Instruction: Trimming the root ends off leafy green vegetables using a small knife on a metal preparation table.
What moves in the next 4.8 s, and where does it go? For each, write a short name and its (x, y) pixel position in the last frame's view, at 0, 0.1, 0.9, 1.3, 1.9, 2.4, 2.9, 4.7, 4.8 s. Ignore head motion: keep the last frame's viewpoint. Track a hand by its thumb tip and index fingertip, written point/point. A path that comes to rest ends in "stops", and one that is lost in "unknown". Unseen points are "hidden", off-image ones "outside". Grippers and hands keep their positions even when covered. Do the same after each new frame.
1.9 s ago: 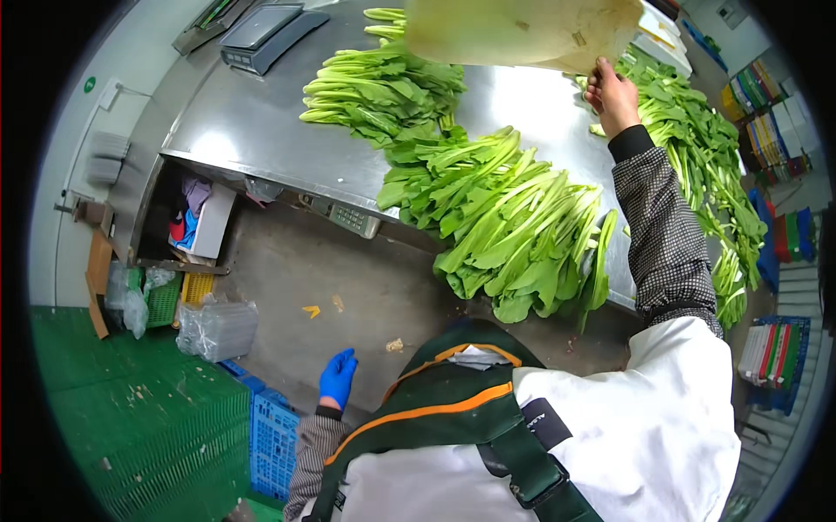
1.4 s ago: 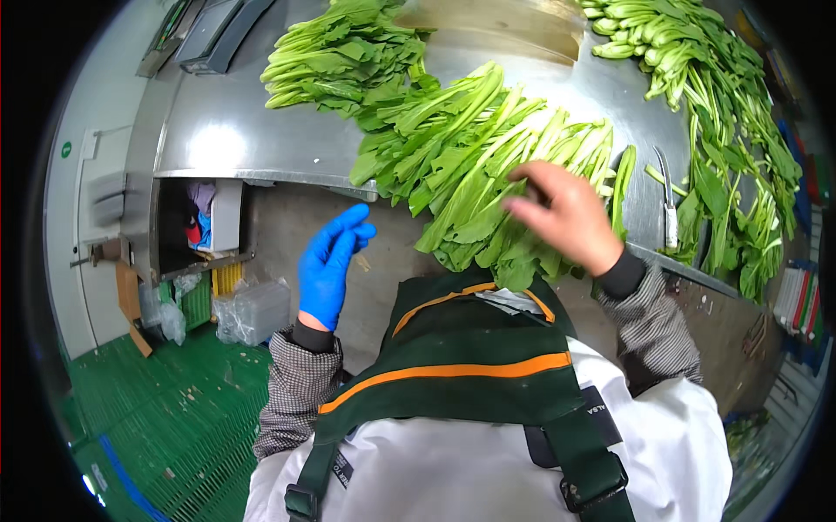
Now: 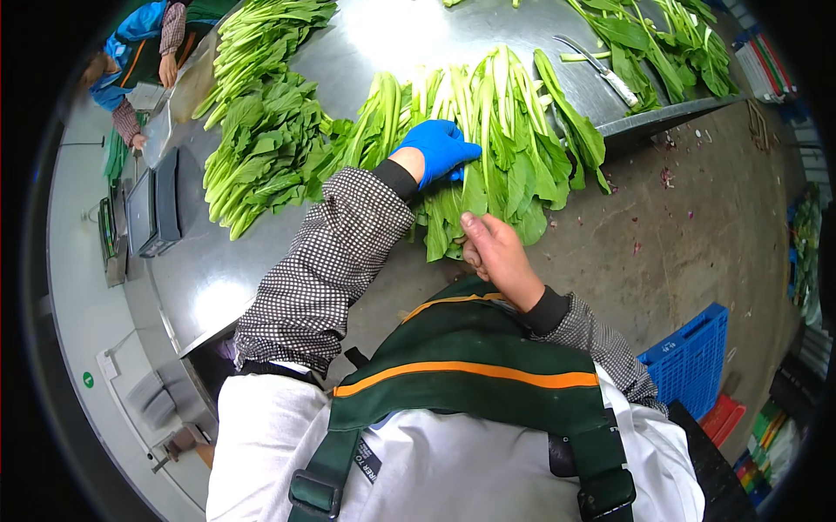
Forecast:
left hand: (475, 151)/(458, 155) (477, 151)/(460, 155) (454, 168)/(459, 155) (419, 198)/(422, 183) (415, 217)/(427, 220) (415, 208)/(438, 210) (470, 233)/(481, 224) (414, 133)/(427, 155) (423, 132)/(431, 155)
right hand: (461, 218)/(472, 243) (456, 220)/(476, 244) (468, 280)/(481, 278) (466, 262)/(479, 259) (466, 278)/(473, 276) (475, 249)/(482, 251) (455, 309)/(478, 302) (452, 180)/(441, 181) (451, 183)/(441, 185)

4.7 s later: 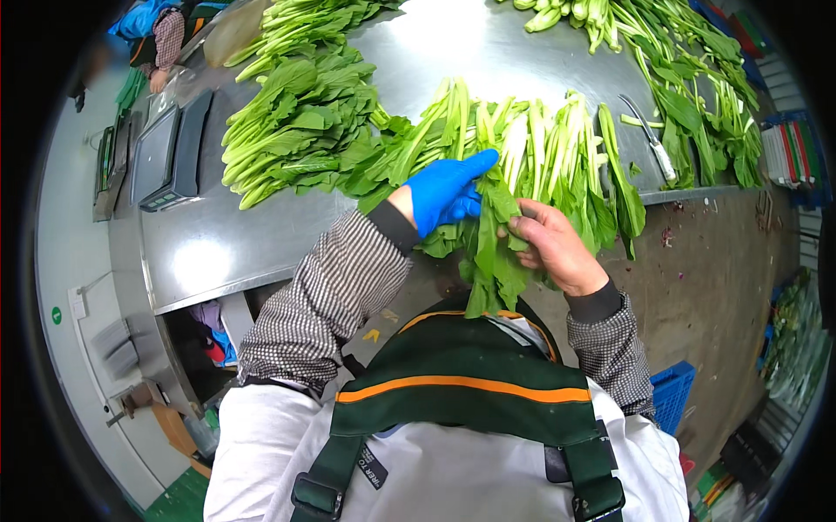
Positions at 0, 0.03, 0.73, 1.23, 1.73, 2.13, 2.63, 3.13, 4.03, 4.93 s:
left hand: (490, 159)/(493, 183) (498, 160)/(497, 184) (520, 182)/(539, 198) (505, 145)/(530, 162) (394, 157)/(398, 167) (423, 197)/(418, 188) (432, 134)/(433, 147) (476, 139)/(463, 148) (476, 177)/(456, 157) (402, 110)/(382, 107)
right hand: (516, 218)/(501, 213) (514, 220)/(499, 217) (508, 256)/(515, 250) (606, 280)/(585, 261) (547, 229)/(550, 224) (464, 214)/(471, 215) (494, 200)/(491, 210) (469, 185)/(478, 204) (464, 210)/(468, 204) (642, 167)/(653, 179)

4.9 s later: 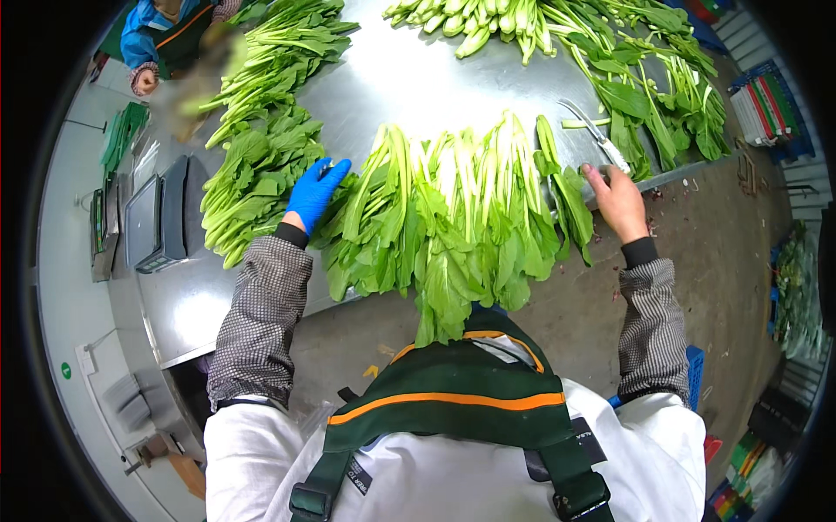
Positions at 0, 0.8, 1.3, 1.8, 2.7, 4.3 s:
bunch of trimmed leafy greens: (451, 222) (470, 219) (481, 210) (503, 196) (202, 86) (268, 135)
slender leafy green stalk: hidden (350, 193) (350, 193) (350, 193) (350, 193) (359, 174)
left hand: (344, 164)/(331, 161) (450, 193)/(393, 179) (466, 161)/(455, 165) (494, 151)/(475, 141) (177, 107)/(190, 99) (281, 258)/(259, 223)
right hand: (585, 168)/(604, 176) (526, 169)/(547, 172) (524, 156)/(536, 163) (540, 136)/(515, 141) (161, 75)/(186, 53) (380, 193)/(382, 178)

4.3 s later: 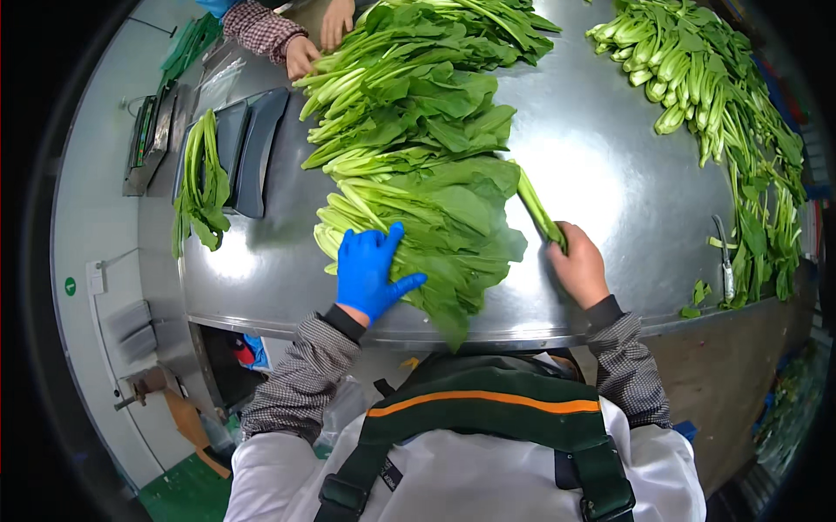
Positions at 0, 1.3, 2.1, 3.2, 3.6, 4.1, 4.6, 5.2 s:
slender leafy green stalk: (543, 219) (420, 284) (420, 284) hidden hidden hidden hidden hidden
left hand: (423, 279)/(400, 226) (382, 318)/(374, 292) (397, 254)/(398, 240) (385, 334)/(387, 308) (382, 301)/(381, 294) (378, 298)/(373, 276) (376, 317)/(376, 303) (385, 318)/(384, 304)
right hand: (552, 244)/(555, 226) (492, 261)/(491, 253) (486, 253)/(499, 266) (454, 345)/(451, 331) (462, 301)/(460, 283) (432, 281)/(435, 280) (441, 340)/(440, 336) (413, 330)/(411, 319)

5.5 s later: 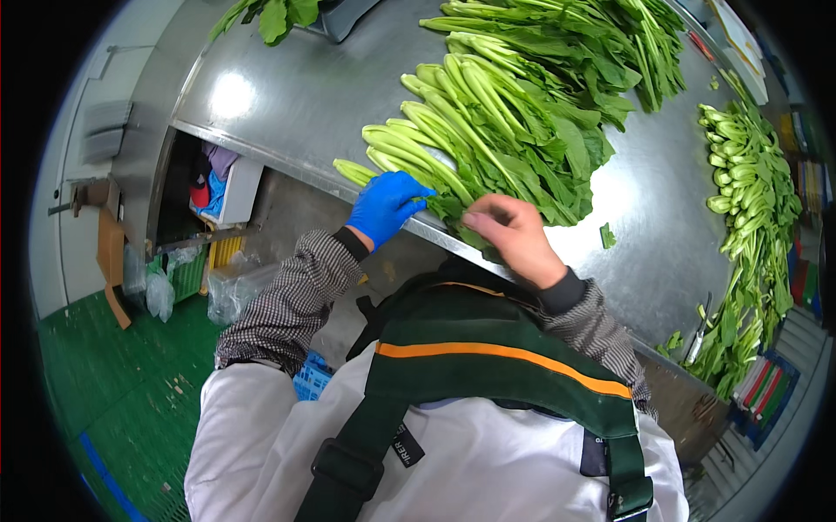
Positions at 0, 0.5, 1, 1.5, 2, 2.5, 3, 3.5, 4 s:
small curved knife: (700, 329) (700, 329) (700, 329) (692, 322) (716, 304) (741, 273) (747, 218) (752, 236) (739, 299)
bunch of untrimmed leafy greens: (741, 159) (741, 159) (741, 159) (741, 159) (741, 159) (727, 167) (723, 172) (722, 209) (731, 216)
left hand: (417, 207)/(426, 193) (420, 173)/(427, 166) (548, 204)/(558, 202) (646, 249)/(650, 250) (695, 250)/(695, 250) (710, 119)/(693, 90) (716, 127)/(696, 116) (713, 251)/(699, 237) (706, 269)/(719, 262)
right hand: (468, 221)/(467, 223) (613, 241)/(613, 247) (600, 275)/(602, 273) (684, 333)/(687, 332) (707, 309)/(708, 303) (732, 268)/(732, 266) (742, 210)/(732, 215) (743, 235)/(743, 232) (729, 300)/(723, 301)

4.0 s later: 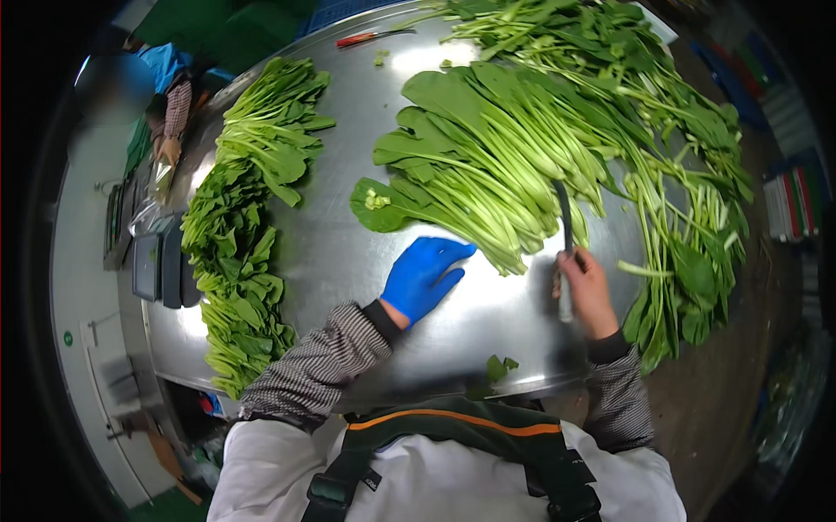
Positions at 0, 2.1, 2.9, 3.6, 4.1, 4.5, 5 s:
small curved knife: (567, 245) (595, 298) (535, 299) (594, 295) (594, 285) (616, 283) (631, 294)
single bok choy plant: (438, 219) (438, 219) (467, 273) (508, 333) (510, 328) (526, 346) (531, 370)
outer leaf with long stem: hidden hidden hidden hidden hidden (567, 412) (595, 381)
left hand: (458, 273)/(470, 248) (561, 331)/(559, 276) (474, 321)/(482, 278) (546, 291)/(545, 276) (540, 284)/(544, 283) (571, 315)/(561, 280) (572, 302)/(575, 285)
right hand: (560, 256)/(556, 264) (569, 312)/(570, 308) (531, 311)/(546, 302) (588, 302)/(596, 304) (585, 285)/(589, 283) (581, 286)/(577, 282) (607, 298)/(606, 288)

